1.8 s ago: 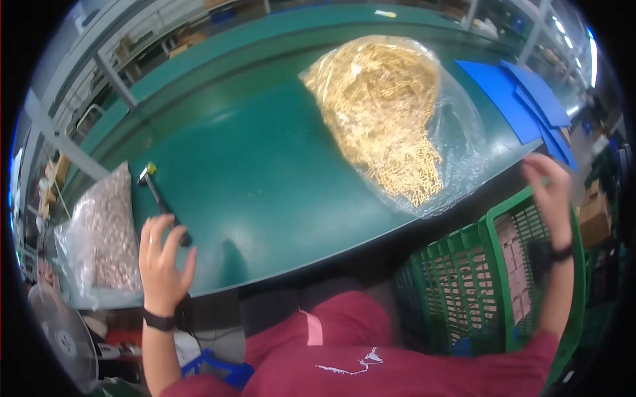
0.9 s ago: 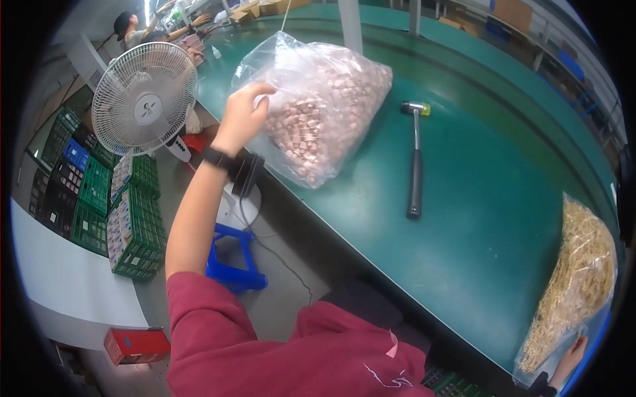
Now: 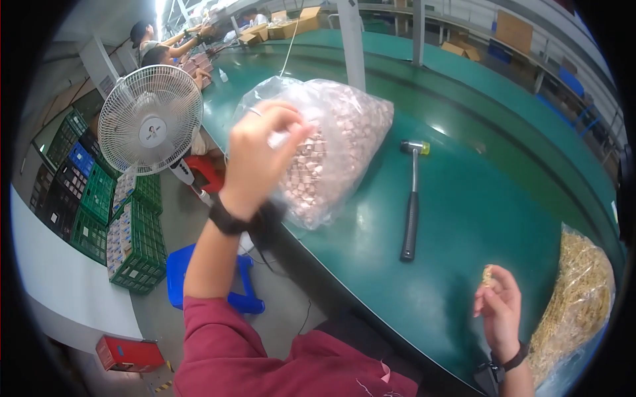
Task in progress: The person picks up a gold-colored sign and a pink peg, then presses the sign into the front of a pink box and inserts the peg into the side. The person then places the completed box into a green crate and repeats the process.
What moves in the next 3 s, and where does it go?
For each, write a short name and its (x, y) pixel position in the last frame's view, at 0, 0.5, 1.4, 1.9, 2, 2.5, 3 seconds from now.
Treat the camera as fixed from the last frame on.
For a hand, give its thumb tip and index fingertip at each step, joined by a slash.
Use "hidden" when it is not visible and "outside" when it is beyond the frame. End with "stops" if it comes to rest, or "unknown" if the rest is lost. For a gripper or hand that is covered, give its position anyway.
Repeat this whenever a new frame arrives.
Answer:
gold "Blessed" sign: (487, 275) (496, 257) (501, 255) (496, 267) (497, 269) (501, 265) (501, 265)
left hand: (307, 128)/(300, 127) (499, 245)/(493, 256) (493, 245)/(488, 255) (493, 256)/(486, 265) stops
right hand: (488, 289)/(492, 267) (509, 254)/(495, 255) (507, 246)/(496, 256) (505, 258)/(491, 269) (505, 259)/(493, 271) (509, 255)/(497, 265) (510, 254)/(498, 263)

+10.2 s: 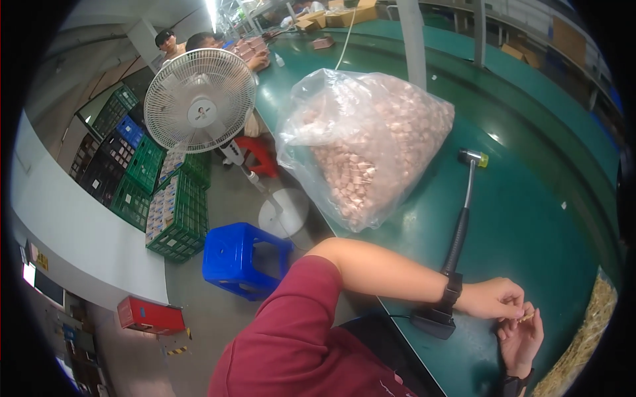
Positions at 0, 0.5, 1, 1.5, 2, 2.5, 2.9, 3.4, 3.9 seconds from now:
gold "Blessed" sign: (525, 318) (516, 325) (520, 336) (524, 319) (529, 315) (528, 313) (525, 315) (525, 316) (529, 311)
left hand: (522, 312)/(511, 317) (513, 318)/(502, 323) (521, 330)/(509, 335) (518, 316)/(509, 317) (520, 315)/(519, 312) (525, 302)/(520, 305) (521, 306)/(522, 302) (521, 309)/(521, 307) (524, 307)/(522, 308)
right hand: (539, 304)/(525, 313) (531, 311)/(517, 320) (539, 325)/(522, 325) (537, 305)/(524, 313) (541, 301)/(527, 310) (541, 300)/(527, 304) (538, 302)/(523, 297) (539, 303)/(524, 300) (542, 299)/(527, 293)

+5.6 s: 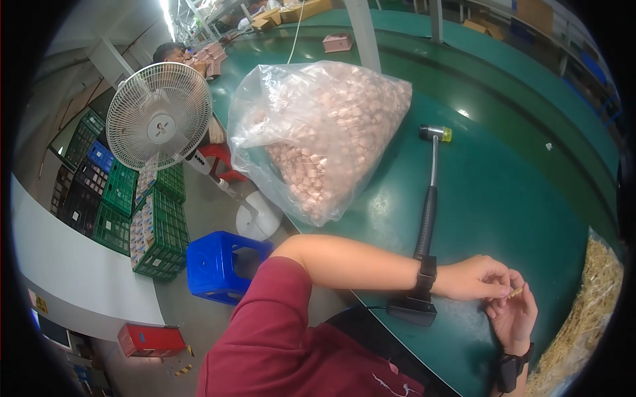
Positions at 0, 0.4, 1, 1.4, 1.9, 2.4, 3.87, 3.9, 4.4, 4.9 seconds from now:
gold "Blessed" sign: (515, 293) (515, 293) (515, 290) (517, 290) (524, 277) (553, 272) hidden hidden (506, 289) (509, 274)
left hand: (508, 292)/(504, 297) (508, 292)/(504, 296) (506, 295)/(501, 296) (508, 294)/(503, 295) (515, 279)/(515, 282) (549, 270)/(546, 271) (514, 267)/(512, 266) (511, 273)/(511, 272) (496, 298)/(491, 296) (493, 267)/(475, 287)
right hand: (528, 278)/(509, 272) (527, 279)/(509, 272) (526, 277)/(508, 271) (529, 278)/(510, 271) (539, 266)/(522, 258) (560, 257)/(552, 260) (525, 246)/(511, 245) (526, 254)/(510, 249) (520, 276)/(500, 273) (519, 263)/(502, 278)

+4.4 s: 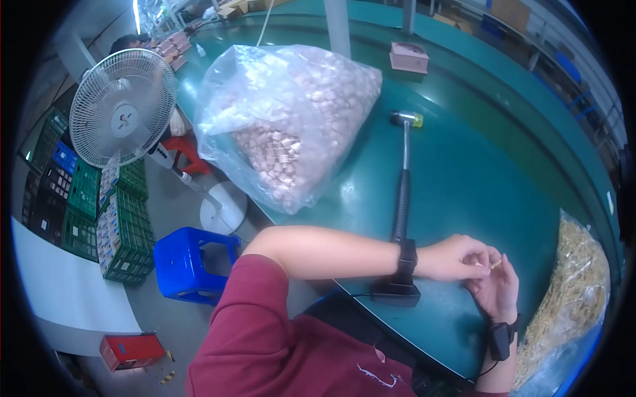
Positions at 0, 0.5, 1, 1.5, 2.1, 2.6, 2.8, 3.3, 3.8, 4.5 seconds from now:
gold "Blessed" sign: (495, 264) (494, 250) (479, 96) (462, 67) (508, 98) (533, 244) (541, 244) (532, 239) (511, 247) (514, 245)
pink peg: hidden hidden (450, 218) (447, 183) (456, 188) (482, 199) (480, 201) (487, 210) stops
pink box: (408, 59) (408, 59) (408, 59) (437, 62) (485, 83) (514, 238) (519, 238) (512, 246) (505, 240) (505, 242)
left hand: (487, 273)/(482, 272) (480, 244)/(464, 265) (468, 224)/(439, 230) (462, 181)/(443, 196) (470, 191)/(453, 201) (487, 251)/(487, 195) (493, 257)/(488, 203) (491, 267)/(496, 211) stops
right hand: (506, 252)/(486, 250) (503, 240)/(488, 255) (463, 109)/(480, 99) (435, 72)/(463, 73) (506, 84)/(507, 95) (538, 256)/(524, 240) (540, 252)/(533, 236) (533, 245)/(534, 229) (510, 257)/(514, 234) (508, 255)/(515, 237)

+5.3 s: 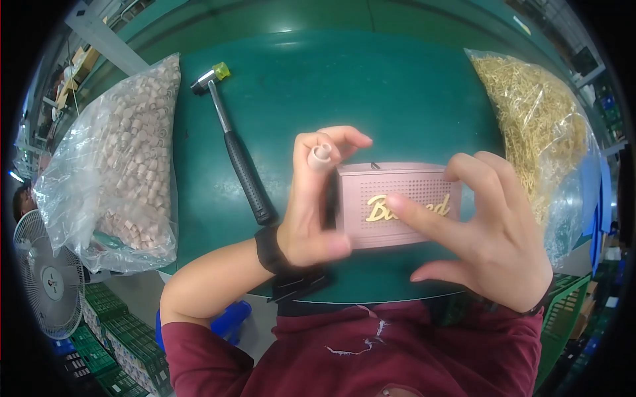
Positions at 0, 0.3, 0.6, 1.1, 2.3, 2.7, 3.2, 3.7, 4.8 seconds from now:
gold "Blessed" sign: (408, 206) (421, 213) (421, 214) (413, 211) (404, 220) (405, 218) (402, 201) (408, 201) hidden
pink peg: (320, 156) (326, 143) (331, 139) (347, 137) (344, 146) (337, 138) (343, 143) (351, 141) (344, 148)
pink box: (397, 205) (411, 213) (415, 213) (406, 202) (399, 202) (399, 205) (397, 198) (404, 194) (475, 144)
left hand: (363, 245)/(339, 143) (390, 208)/(349, 133) (387, 207)/(354, 132) (402, 214)/(357, 126) (388, 226)/(356, 132) (389, 205)/(347, 126) (391, 209)/(351, 137) (397, 209)/(359, 135) (350, 181)/(354, 138)
right hand: (430, 272)/(406, 205) (458, 275)/(459, 172) (450, 218)/(439, 139) (433, 213)/(415, 142) (430, 207)/(413, 142) (426, 203)/(414, 146) (436, 193)/(411, 146) (430, 206)/(417, 143) (474, 176)/(521, 151)

